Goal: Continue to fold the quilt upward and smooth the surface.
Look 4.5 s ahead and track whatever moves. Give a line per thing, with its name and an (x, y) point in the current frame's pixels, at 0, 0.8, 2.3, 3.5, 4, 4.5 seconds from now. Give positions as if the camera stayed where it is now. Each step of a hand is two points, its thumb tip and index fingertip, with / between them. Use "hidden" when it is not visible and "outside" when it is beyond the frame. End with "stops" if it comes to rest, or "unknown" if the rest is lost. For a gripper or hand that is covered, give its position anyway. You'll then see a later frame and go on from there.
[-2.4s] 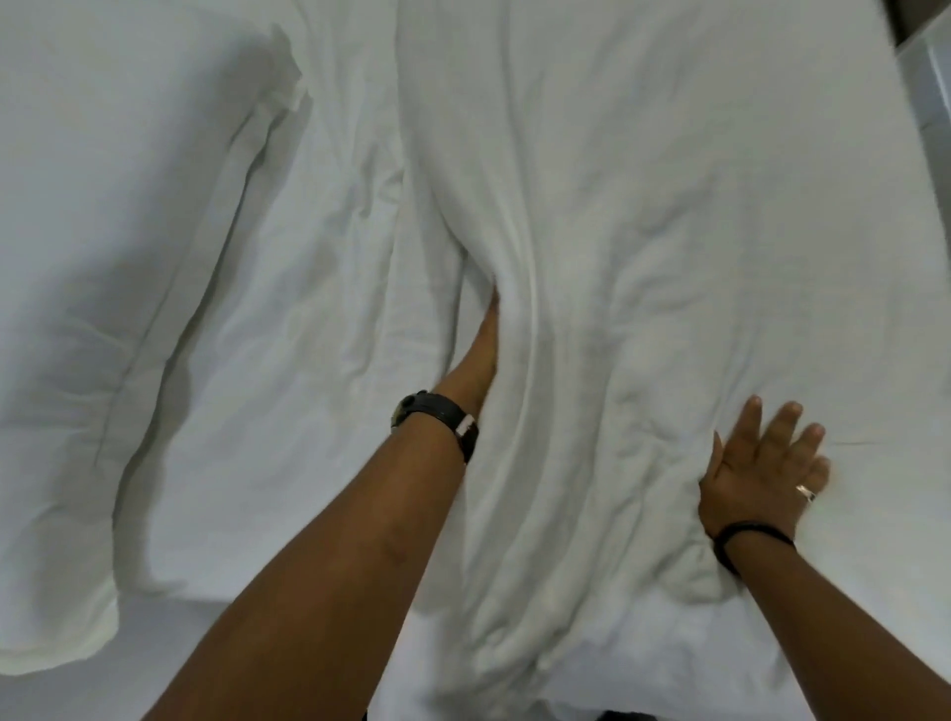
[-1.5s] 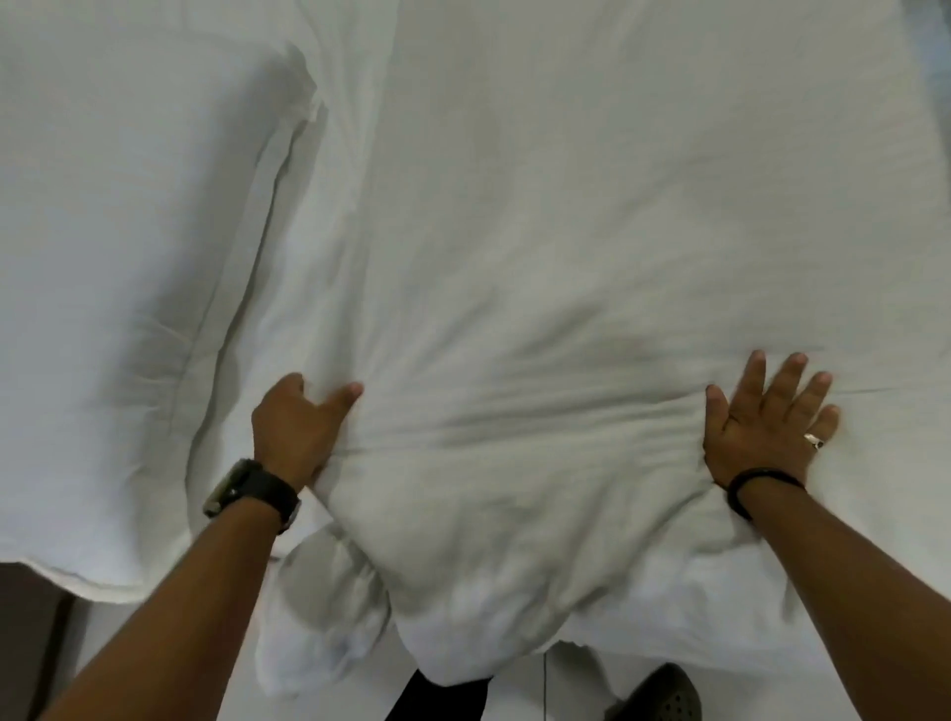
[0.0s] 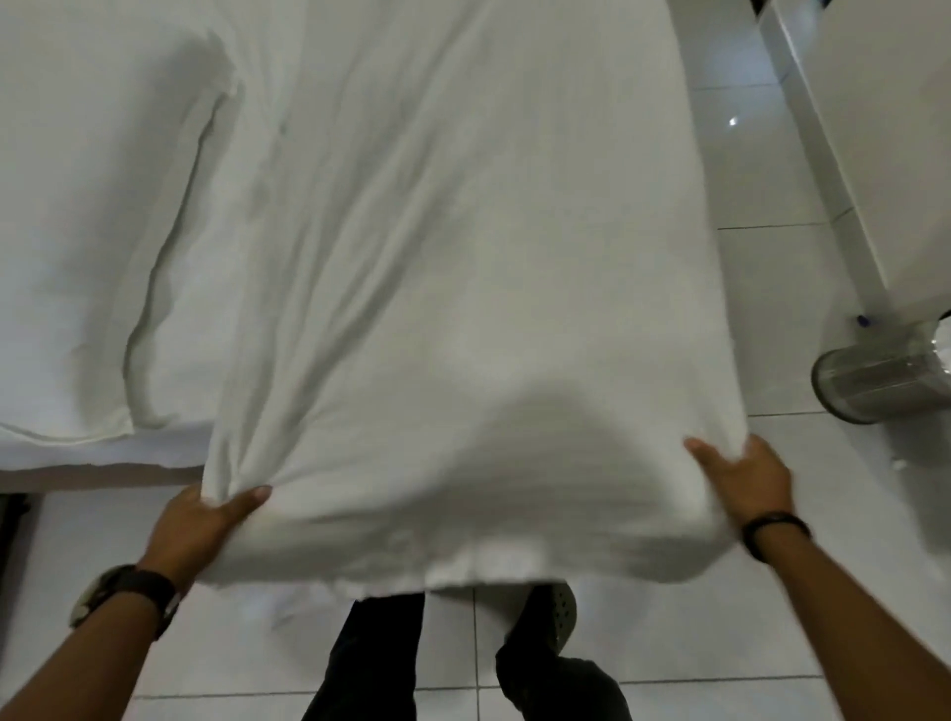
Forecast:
white quilt: (483, 208) (473, 176) (481, 66) (496, 34) (490, 48) (496, 84)
left hand: (280, 488)/(259, 485) (457, 377)/(429, 326) (448, 131)/(420, 73) (451, 90)/(423, 61) (446, 92)/(421, 52) (438, 95)/(409, 71)
right hand: (676, 435)/(710, 444) (482, 370)/(495, 336) (593, 206)/(629, 192) (457, 19)/(465, 2) (582, 17)/(611, 4) (566, 149)/(593, 129)

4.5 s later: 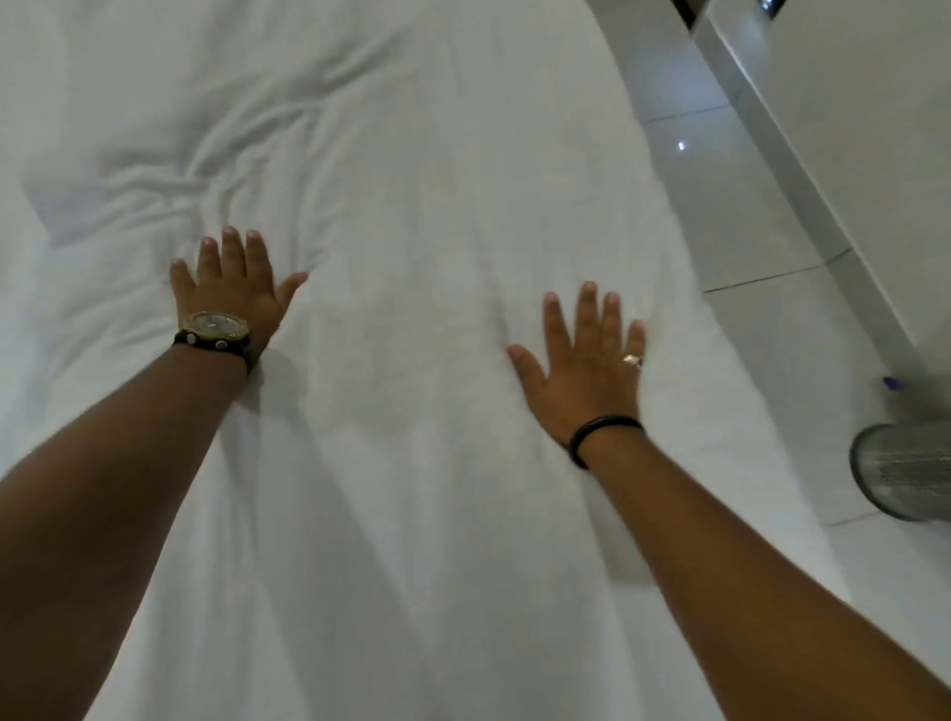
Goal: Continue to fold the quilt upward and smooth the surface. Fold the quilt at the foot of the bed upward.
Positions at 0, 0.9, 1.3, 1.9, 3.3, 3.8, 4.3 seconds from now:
white quilt: (386, 253) (311, 709) outside outside hidden (325, 718) (343, 311)
left hand: (296, 277)/(244, 238) outside outside outside unknown
right hand: (520, 352)/(557, 301) outside outside outside unknown

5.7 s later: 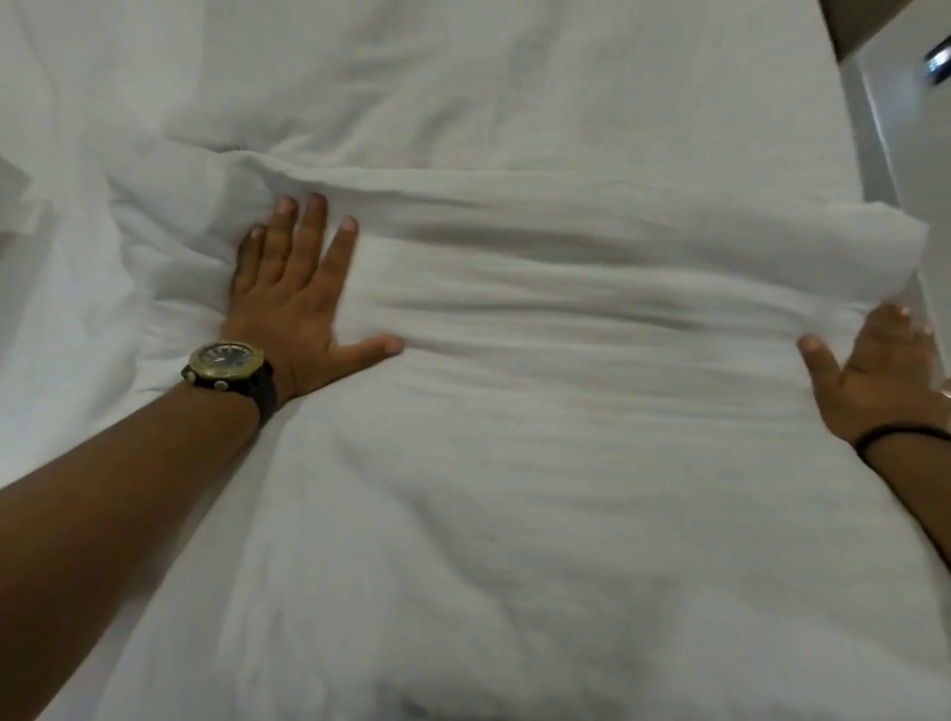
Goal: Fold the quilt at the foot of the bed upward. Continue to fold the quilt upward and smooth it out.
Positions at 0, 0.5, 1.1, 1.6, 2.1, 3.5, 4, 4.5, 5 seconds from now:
white quilt: (528, 312) (543, 301) (533, 347) (571, 470) outside outside (525, 351) (541, 341) (570, 351)
left hand: (396, 339)/(346, 221) (454, 351)/(378, 233) outside/(346, 640) outside outside unknown
right hand: (801, 343)/(879, 313) (710, 327)/(777, 260) outside/(767, 674) outside outside outside (802, 292)/(820, 241) (740, 372)/(786, 296) (704, 441)/(735, 347)

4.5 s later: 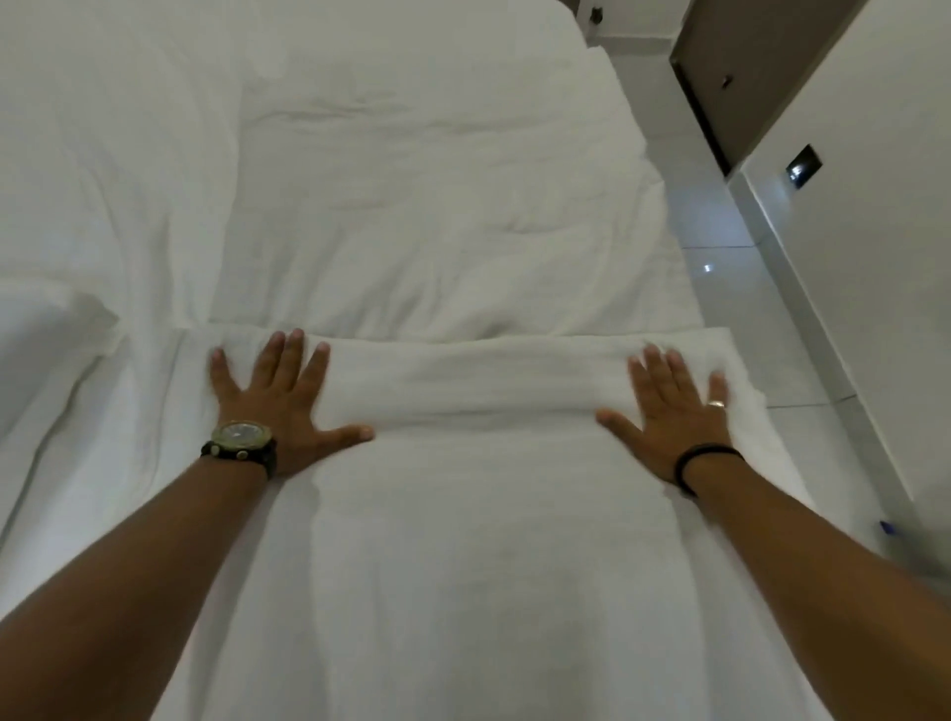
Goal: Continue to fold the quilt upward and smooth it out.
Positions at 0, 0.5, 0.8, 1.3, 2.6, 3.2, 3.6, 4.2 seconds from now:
white quilt: (468, 401) (473, 403) (478, 427) (500, 452) outside outside hidden (415, 659)
left hand: (368, 423)/(317, 340) (426, 507)/(377, 422) (401, 616)/(359, 527) outside/(371, 637) outside unknown
right hand: (606, 412)/(640, 359) (553, 451)/(589, 394) (638, 575)/(672, 500) outside/(574, 636) outside outside unknown

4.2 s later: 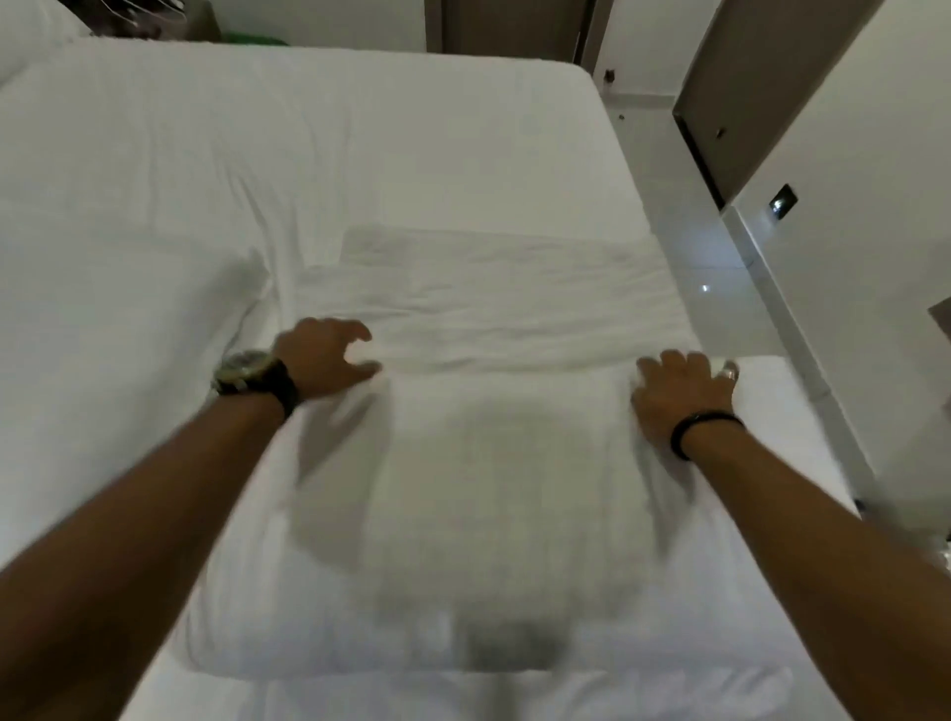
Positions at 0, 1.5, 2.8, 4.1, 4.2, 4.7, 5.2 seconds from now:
white quilt: (498, 453) (514, 448) (513, 461) (574, 701) (566, 583) (519, 468) (522, 463)
left hand: (381, 367)/(364, 341) (449, 510)/(419, 449) (374, 596)/(391, 547) (297, 638)/(312, 569) (354, 458)/(354, 409) (398, 405)/(366, 351) (489, 438)/(465, 374)
right hand: (641, 388)/(647, 369) (543, 505)/(559, 462) (660, 595)/(636, 560) (819, 625)/(774, 562) (742, 465)/(726, 429) (586, 430)/(613, 383) (562, 403)/(587, 366)

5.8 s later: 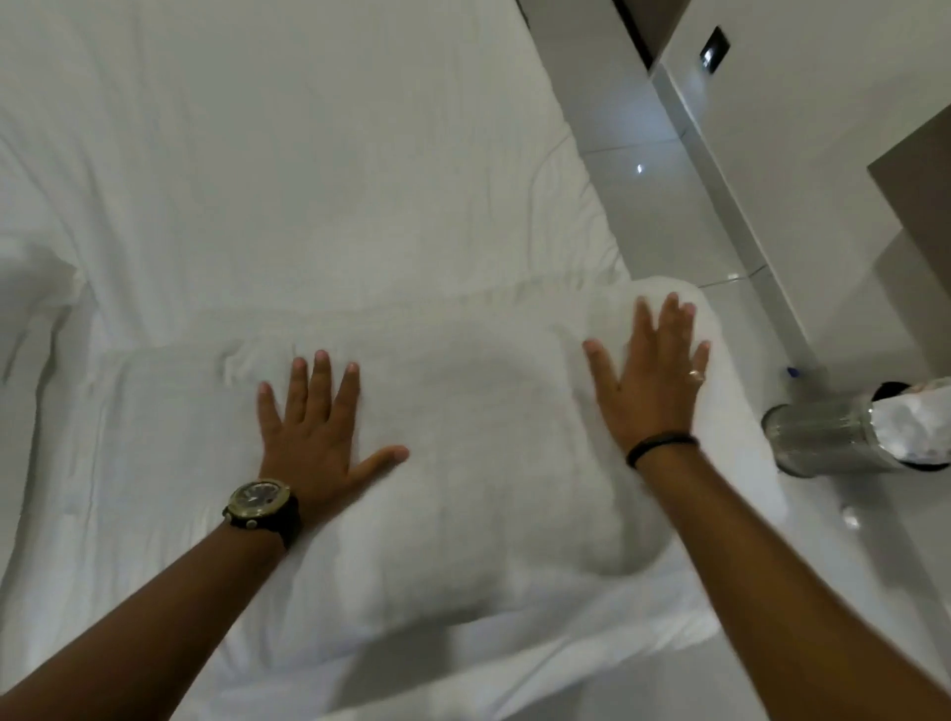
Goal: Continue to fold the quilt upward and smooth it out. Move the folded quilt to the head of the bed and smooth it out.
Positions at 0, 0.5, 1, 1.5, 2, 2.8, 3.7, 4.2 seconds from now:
white quilt: (438, 461) (436, 474) (453, 482) (459, 464) (393, 462) (320, 539) hidden hidden
left hand: (404, 446)/(355, 361) (381, 646)/(362, 509) (424, 430)/(380, 324) (447, 386)/(439, 391) (238, 386)/(278, 393) (185, 546)/(239, 511) unknown
right hand: (588, 342)/(639, 305) (580, 556)/(616, 501) (502, 584)/(484, 581) (496, 540)/(484, 535) (553, 477)/(537, 443) (427, 486)/(444, 472) unknown

